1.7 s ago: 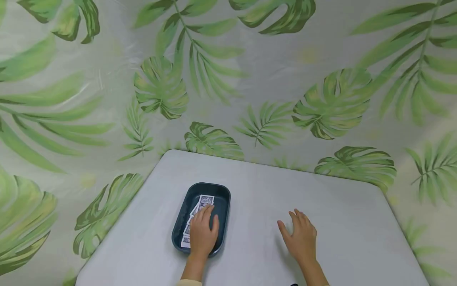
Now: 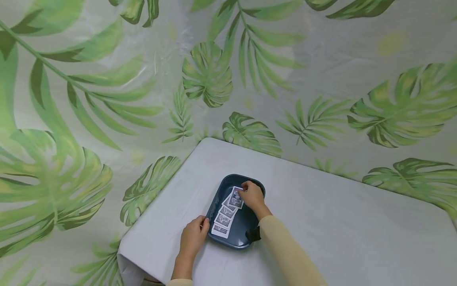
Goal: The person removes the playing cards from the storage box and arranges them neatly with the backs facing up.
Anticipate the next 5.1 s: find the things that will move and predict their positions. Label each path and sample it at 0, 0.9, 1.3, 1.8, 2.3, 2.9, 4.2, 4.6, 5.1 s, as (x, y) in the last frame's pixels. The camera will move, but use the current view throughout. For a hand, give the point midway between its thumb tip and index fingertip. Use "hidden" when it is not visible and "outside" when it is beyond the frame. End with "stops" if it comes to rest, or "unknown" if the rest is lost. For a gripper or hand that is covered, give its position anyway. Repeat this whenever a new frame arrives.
blue-backed playing card: (237, 198) (236, 198) (235, 200) (235, 197) (243, 185) (276, 184) (274, 205) stops
right hand: (243, 187) (242, 196) (243, 197) (244, 193) (253, 176) (286, 178) (286, 200) (284, 197) (272, 184)

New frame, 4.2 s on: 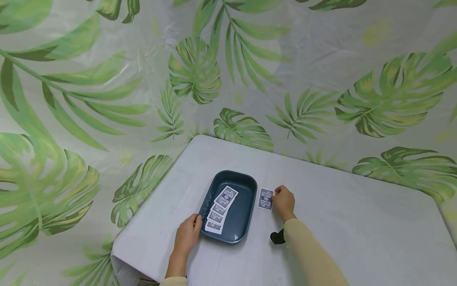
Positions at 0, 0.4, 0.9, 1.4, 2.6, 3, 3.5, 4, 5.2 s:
blue-backed playing card: (226, 197) (226, 197) (226, 197) (226, 197) (224, 197) (225, 197) (225, 196) (226, 193) (250, 183)
right hand: (278, 194) (277, 191) (264, 179) (245, 177) (234, 196) (237, 194) (237, 192) (237, 184) (261, 171)

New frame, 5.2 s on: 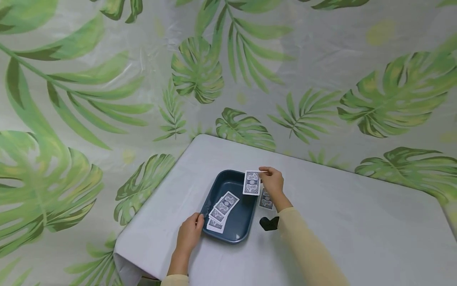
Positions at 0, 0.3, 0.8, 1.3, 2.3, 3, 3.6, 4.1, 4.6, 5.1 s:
blue-backed playing card: (252, 183) (268, 183) (285, 197) (285, 202) stops
right hand: (262, 170) (280, 173) (297, 188) (296, 194) (295, 194) (266, 178) (243, 179) (237, 185) (235, 193) (234, 200)

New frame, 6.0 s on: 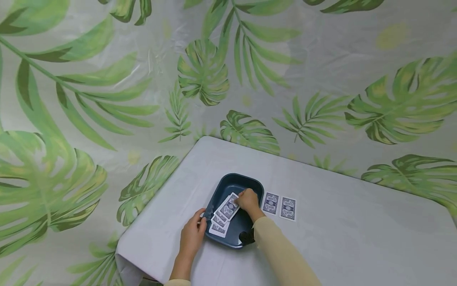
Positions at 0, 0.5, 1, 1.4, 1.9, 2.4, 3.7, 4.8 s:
blue-backed playing card: (230, 207) (230, 199) (269, 187) (296, 193) (307, 209) (307, 213) stops
right hand: (239, 200) (240, 189) (275, 174) (304, 181) (313, 196) (312, 200) (284, 180) (240, 194)

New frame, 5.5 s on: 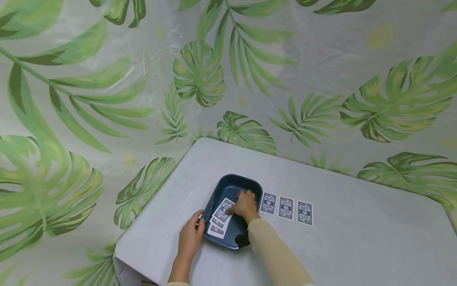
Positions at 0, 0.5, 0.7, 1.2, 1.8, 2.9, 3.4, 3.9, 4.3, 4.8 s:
blue-backed playing card: (224, 211) (224, 210) (225, 209) (226, 208) (230, 201) (276, 192) (317, 206) (325, 217) stops
right hand: (234, 204) (238, 203) (236, 206) (237, 205) (239, 192) (283, 178) (325, 195) (333, 204) (334, 206) (336, 207)

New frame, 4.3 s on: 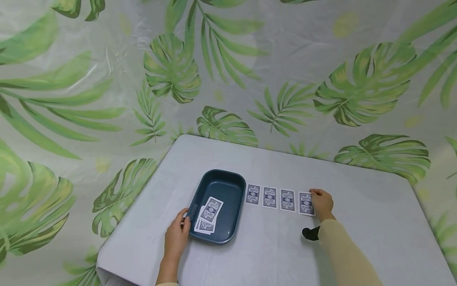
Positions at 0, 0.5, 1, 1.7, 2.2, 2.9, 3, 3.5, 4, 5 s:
blue-backed playing card: (211, 210) (211, 210) (211, 210) (211, 210) (211, 210) (205, 210) (206, 210) (206, 211) (206, 211) (214, 191)
right hand: (314, 192) (315, 192) (305, 182) (256, 169) (225, 179) (217, 199) (217, 202) (218, 207) (220, 203) (227, 179)

